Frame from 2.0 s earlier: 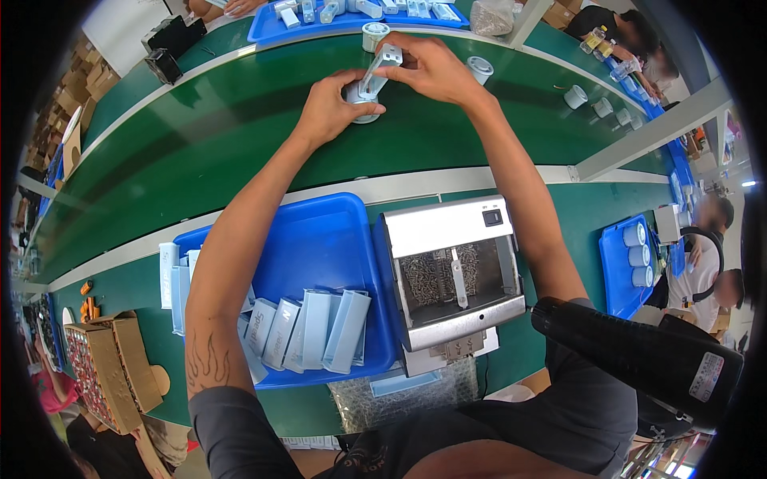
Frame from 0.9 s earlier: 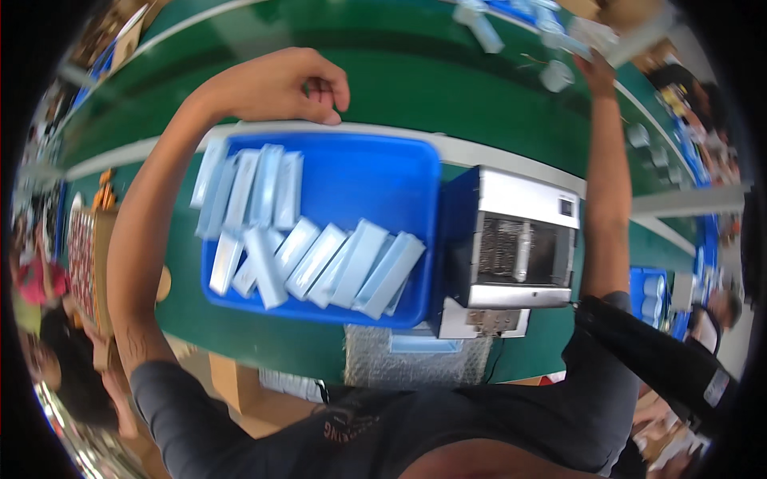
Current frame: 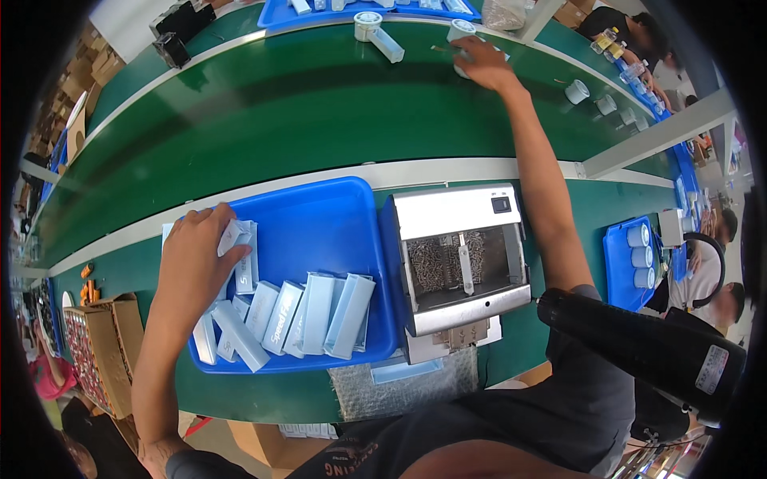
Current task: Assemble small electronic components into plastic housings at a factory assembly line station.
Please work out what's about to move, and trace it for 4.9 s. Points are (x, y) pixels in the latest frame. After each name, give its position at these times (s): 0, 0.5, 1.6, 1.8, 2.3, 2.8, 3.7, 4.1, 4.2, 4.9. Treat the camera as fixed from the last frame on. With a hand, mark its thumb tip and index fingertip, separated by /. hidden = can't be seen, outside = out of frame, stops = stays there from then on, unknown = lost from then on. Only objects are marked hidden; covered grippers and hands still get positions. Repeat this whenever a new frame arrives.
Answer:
round pale blue fan head: (465, 66) (446, 66) (393, 99) (398, 97) (382, 96) (379, 97) (368, 98) (377, 95) (360, 93) (377, 89)
pale blue fan handle: (228, 239) (338, 46) (386, 54) (390, 57) (403, 60) (405, 65) (397, 71) (401, 63) (371, 53) (417, 60)
left hand: (242, 245)/(229, 214) (343, 39)/(341, 46) (400, 78)/(382, 46) (412, 98)/(382, 54) (393, 109)/(372, 73) (391, 109)/(378, 72) (381, 113)/(376, 75) (381, 104)/(367, 75) (370, 97)/(353, 74) (376, 73)/(382, 75)
right hand: (457, 54)/(456, 41) (425, 57)/(425, 56) (384, 69)/(381, 50) (389, 70)/(384, 48) (396, 73)/(394, 48) (398, 80)/(398, 60) (389, 87)/(389, 67) (388, 82)/(386, 80) (385, 92)/(380, 87) (424, 36)/(416, 51)

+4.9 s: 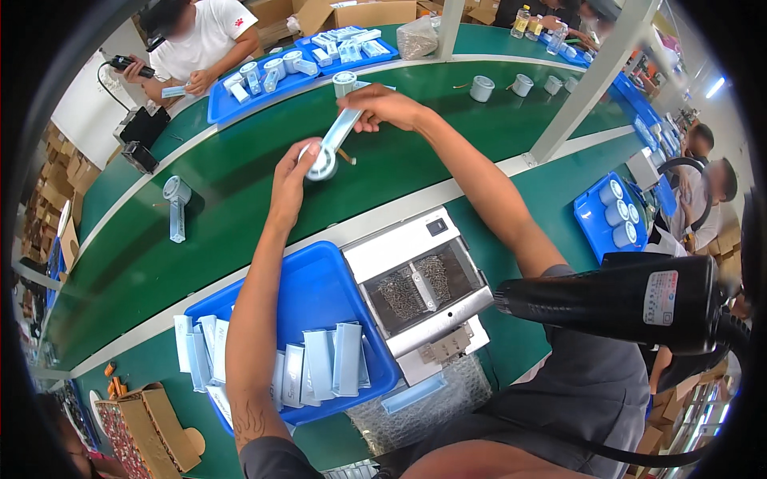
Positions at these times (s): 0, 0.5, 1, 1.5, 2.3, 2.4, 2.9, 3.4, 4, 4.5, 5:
round pale blue fan head: (318, 162) (404, 64) (375, 77) (375, 77) (375, 77) (375, 77) (375, 77) (375, 77) hidden hidden hidden
pale blue fan handle: (343, 125) (422, 75) (390, 93) (390, 93) (390, 93) (390, 93) (390, 93) (390, 93) hidden hidden hidden
pale blue fan handle: hidden hidden hidden hidden (439, 442) (452, 439) (498, 426) (493, 418) (473, 438) (430, 446) (381, 415)
round pale blue fan head: (624, 235) (624, 235) (624, 235) (624, 235) (624, 235) (624, 235) (614, 237) (614, 242) (550, 276) (535, 266) (561, 289)
round pale blue fan head: (611, 193) (611, 193) (611, 193) (611, 193) (611, 193) (611, 193) (610, 188) (614, 194) (542, 230) (532, 245) (532, 245)
round pale blue fan head: (617, 213) (617, 213) (617, 213) (617, 213) (617, 213) (617, 213) (608, 211) (609, 219) (536, 268) (523, 278) (523, 278)
left hand: (315, 146)/(323, 144) (257, 83)/(261, 74) (258, 337)/(239, 320) (262, 340)/(246, 305) (444, 457)/(446, 441) (457, 455)/(459, 440) (504, 439)/(499, 428) (499, 430)/(491, 418) (475, 457)/(480, 432) (449, 454)/(441, 428) (398, 421)/(387, 394)
right hand: (347, 97)/(345, 112) (440, 69)/(427, 80) (411, 94)/(412, 92) (481, 145)/(479, 140) (596, 210)/(614, 191) (593, 211)/(610, 190) (589, 209)/(605, 186) (595, 221)/(606, 200) (523, 279)/(527, 234) (558, 248)/(551, 252) (577, 291)/(569, 265)

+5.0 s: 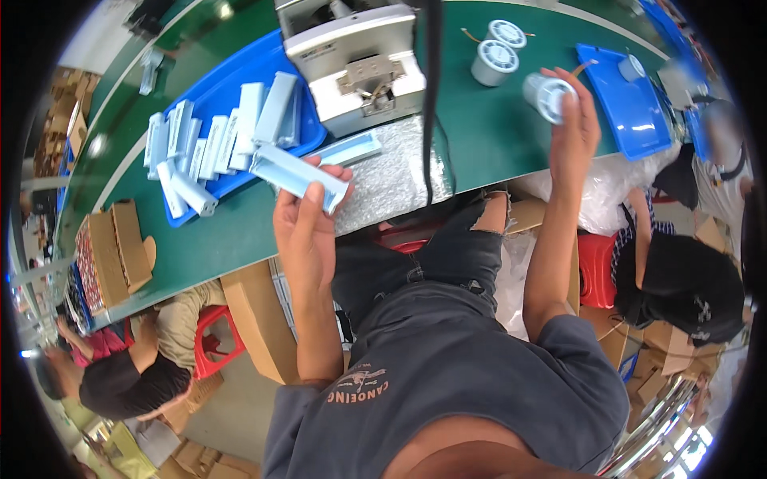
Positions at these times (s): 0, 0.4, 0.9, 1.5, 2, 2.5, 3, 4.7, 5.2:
pale blue fan handle: (300, 177) (286, 169) (285, 180) (303, 202) (359, 157) (400, 136) (447, 139) (442, 126) (447, 136)
round pale blue fan head: (549, 97) (400, 257) (391, 256) (375, 224) (422, 179) (430, 164) (426, 172) stops
left hand: (314, 184)/(315, 159) (295, 172)/(302, 148) (320, 182)/(292, 154) (348, 215)/(317, 176) (409, 181)/(385, 137) (427, 172)/(418, 136) (443, 198)/(428, 141) (448, 176)/(422, 140) (447, 177)/(427, 143)
right hand: (567, 97)/(559, 74) (392, 241)/(362, 226) (379, 245)/(353, 220) (374, 259)/(369, 181) (415, 215)/(422, 136) (429, 191)/(439, 129) (436, 168)/(443, 133) (457, 165)/(468, 131) (445, 158)/(456, 131)

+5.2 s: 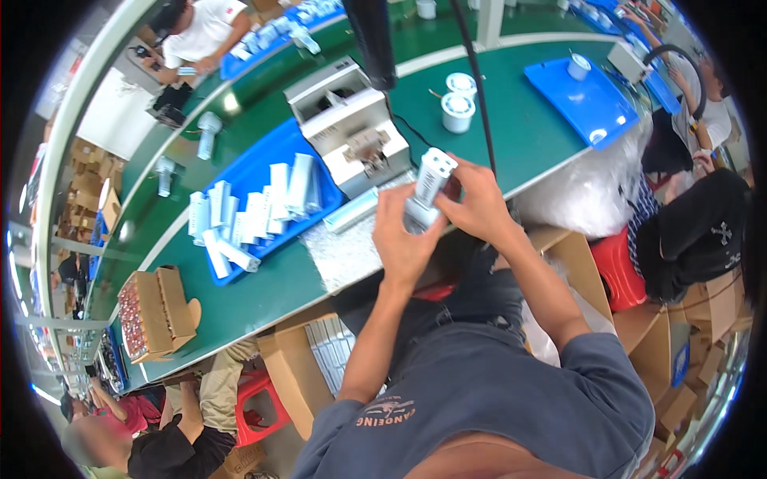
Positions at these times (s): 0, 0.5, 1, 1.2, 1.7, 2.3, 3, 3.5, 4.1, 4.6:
pale blue fan handle: (431, 178) (429, 166) (431, 183) (468, 212) (516, 222) (538, 177) (398, 7) (370, 22) hidden hidden
round pale blue fan head: (421, 212) (424, 205) (430, 218) (440, 249) (478, 273) (486, 216) (367, 6) hidden hidden hidden
round pale blue fan head: (461, 86) (461, 86) (461, 86) (461, 86) (461, 86) (461, 86) (461, 86) (461, 86) (461, 86) (484, 77)
pale blue fan handle: (351, 211) (351, 211) (351, 211) (351, 211) (351, 211) (351, 211) (362, 228) (257, 203) (328, 194) (417, 158)
left hand: (441, 213)/(417, 188) (448, 207)/(418, 181) (447, 223)/(421, 194) (457, 264)/(441, 223) (499, 281)/(486, 241) (362, 218)/(351, 205) (369, 242)/(352, 226) (259, 213)/(262, 199) (347, 203)/(335, 184) (440, 181)/(428, 158)
right hand: (435, 196)/(438, 173) (458, 192)/(448, 163) (468, 201)/(460, 175) (479, 249)/(467, 190) (523, 199)/(516, 204) (552, 149)/(544, 167) (404, 7)/(402, 9) (376, 24)/(388, 14) (459, 71)/(493, 58) (478, 70)/(477, 73)

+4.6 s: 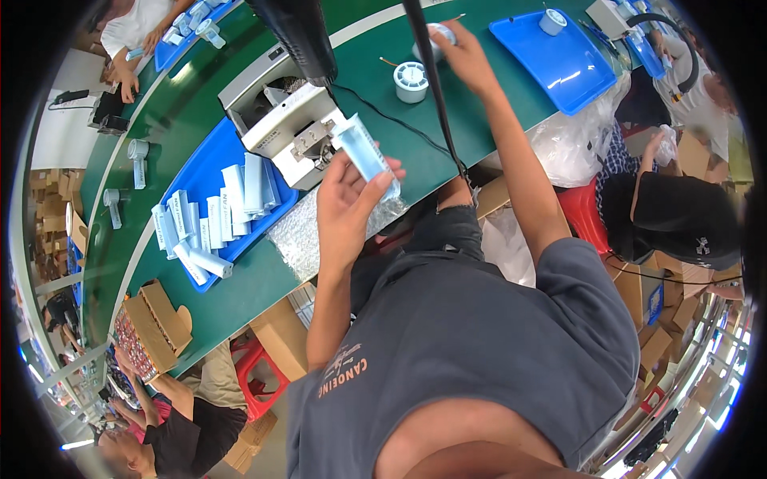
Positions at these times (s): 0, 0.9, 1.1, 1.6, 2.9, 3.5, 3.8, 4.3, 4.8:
round pale blue fan head: (436, 42) (356, 208) (347, 214) (359, 213) (353, 219) (360, 213) (362, 208) (383, 257) (508, 179)
pale blue fan handle: (364, 154) (275, 233) (282, 232) (332, 211) (365, 201) (373, 192) (364, 184) (425, 221) (520, 116)
pale blue fan handle: (210, 262) (210, 262) (210, 262) (210, 262) (210, 262) (210, 262) (210, 262) (210, 262) (231, 272)
left hand: (390, 176)/(376, 147) (278, 229)/(267, 219) (281, 225)/(274, 212) (335, 202)/(335, 183) (395, 212)/(367, 182) (396, 202)/(367, 176) (391, 196)/(361, 175) (412, 256)/(401, 225) (229, 260)/(217, 243)
right hand: (429, 32)/(429, 32) (353, 199)/(326, 183) (342, 215)/(311, 178) (357, 223)/(342, 176) (390, 197)/(372, 172) (384, 191)/(380, 165) (387, 179)/(379, 161) (444, 215)/(418, 156) (502, 72)/(525, 108)

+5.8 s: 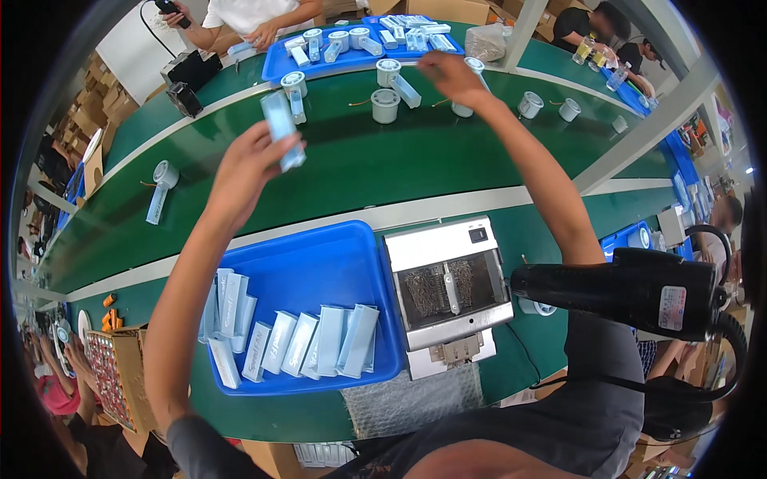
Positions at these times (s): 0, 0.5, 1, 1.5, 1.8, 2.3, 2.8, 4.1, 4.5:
pale blue fan handle: (283, 131) (328, 85) (344, 91) (382, 84) (394, 87) (391, 96) (386, 96) (401, 89) (430, 86)
round pale blue fan head: (385, 105) (383, 112) (387, 117) (392, 126) (389, 122) (387, 125) (381, 126) (377, 123) (383, 95)
left hand: (293, 135)/(294, 124) (340, 82)/(337, 86) (355, 86)/(353, 89) (393, 103)/(383, 90) (400, 131)/(381, 102) (392, 133)/(382, 102) (390, 133)/(380, 104) (376, 103)/(386, 103) (385, 67)/(395, 72)
right hand: (421, 69)/(420, 65) (368, 101)/(368, 99) (379, 93)/(385, 101) (381, 90)/(384, 79) (387, 98)/(385, 81) (391, 109)/(385, 85) (385, 109)/(379, 85) (419, 98)/(414, 93) (454, 62)/(453, 83)

